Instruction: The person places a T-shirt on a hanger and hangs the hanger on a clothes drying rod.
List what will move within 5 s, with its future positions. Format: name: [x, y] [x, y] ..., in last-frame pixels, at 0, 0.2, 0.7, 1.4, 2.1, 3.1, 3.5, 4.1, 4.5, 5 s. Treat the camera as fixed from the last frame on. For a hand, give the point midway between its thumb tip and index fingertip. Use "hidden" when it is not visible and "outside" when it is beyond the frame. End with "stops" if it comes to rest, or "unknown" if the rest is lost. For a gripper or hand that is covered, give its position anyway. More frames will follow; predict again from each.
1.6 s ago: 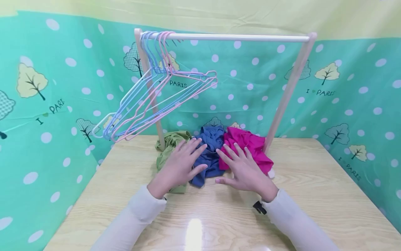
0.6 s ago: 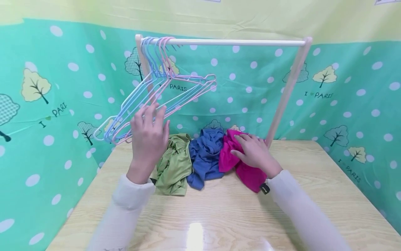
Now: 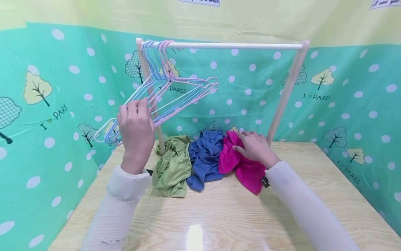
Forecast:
magenta T-shirt: [241, 160] [241, 160] [241, 160] [241, 160] [241, 160] [240, 162] [243, 160] [240, 158] [241, 154] [242, 150]
pink wire hanger: [172, 102] [171, 101] [171, 101] [176, 98] [192, 107] [203, 124] [203, 125] [202, 124] stops
left hand: [143, 104] [145, 105] [145, 104] [148, 98] [165, 112] [178, 127] [179, 129] [177, 129] stops
right hand: [233, 140] [233, 141] [234, 140] [235, 139] [244, 143] [235, 147] [245, 138] [250, 142] [252, 122] [254, 108]

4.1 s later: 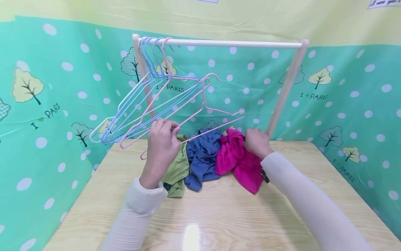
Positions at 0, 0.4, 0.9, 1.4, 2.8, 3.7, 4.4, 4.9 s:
magenta T-shirt: [239, 158] [240, 153] [242, 150] [242, 150] [240, 149] [236, 151] [234, 149] [232, 149]
right hand: [249, 142] [251, 121] [253, 107] [249, 105] [233, 109] [218, 111] stops

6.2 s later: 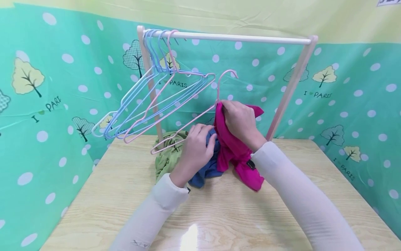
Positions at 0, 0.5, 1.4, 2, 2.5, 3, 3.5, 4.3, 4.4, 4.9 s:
magenta T-shirt: [237, 148] [236, 148] [237, 144] [235, 142] [235, 141] [234, 141] [232, 141] [235, 138] [234, 137] [223, 136]
pink wire hanger: [214, 116] [213, 116] [227, 109] [239, 110] [242, 112] [242, 112] [241, 114] [248, 106] [248, 105] [253, 104]
left hand: [213, 131] [221, 132] [220, 159] [211, 153] [199, 145] [196, 138] [198, 139] [196, 136] [197, 141] [176, 125]
right hand: [220, 105] [219, 106] [232, 99] [245, 102] [253, 102] [253, 104] [247, 107] [254, 100] [255, 99] [260, 97]

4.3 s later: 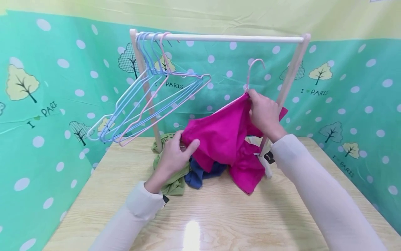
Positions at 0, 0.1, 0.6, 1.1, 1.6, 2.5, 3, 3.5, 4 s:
magenta T-shirt: [231, 138] [230, 137] [218, 137] [213, 136] [211, 146] [214, 148] [211, 146] stops
pink wire hanger: [243, 106] [244, 105] [249, 103] [248, 106] [246, 108] [236, 111] [228, 113] [225, 113] [219, 112]
left hand: [191, 136] [193, 142] [171, 127] [157, 114] [169, 129] [183, 129] [184, 126] [176, 125] [171, 123]
right hand: [249, 100] [250, 99] [255, 96] [255, 99] [253, 101] [241, 104] [233, 105] [234, 108] [241, 107]

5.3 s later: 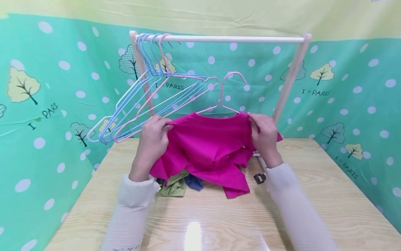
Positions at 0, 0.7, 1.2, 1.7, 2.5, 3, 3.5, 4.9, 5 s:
magenta T-shirt: [212, 146] [210, 148] [209, 150] [210, 153] [207, 155] [209, 156] [211, 157] [210, 152] [211, 150]
pink wire hanger: [219, 116] [217, 121] [219, 121] [225, 126] [228, 126] [229, 126] [227, 127] [222, 113] [223, 112]
left hand: [168, 124] [166, 126] [169, 127] [177, 130] [166, 136] [182, 135] [188, 134] [186, 130] [183, 130]
right hand: [248, 115] [247, 125] [240, 120] [230, 120] [232, 121] [231, 121] [230, 122] [209, 108] [210, 106]

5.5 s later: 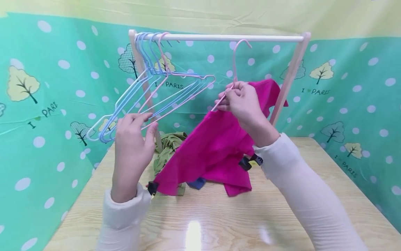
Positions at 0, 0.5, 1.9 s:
magenta T-shirt: [221, 139] [241, 132] [274, 137]
pink wire hanger: [236, 94] [251, 81] [291, 85]
left hand: [151, 120] [136, 118] [137, 119]
right hand: [222, 89] [242, 75] [288, 79]

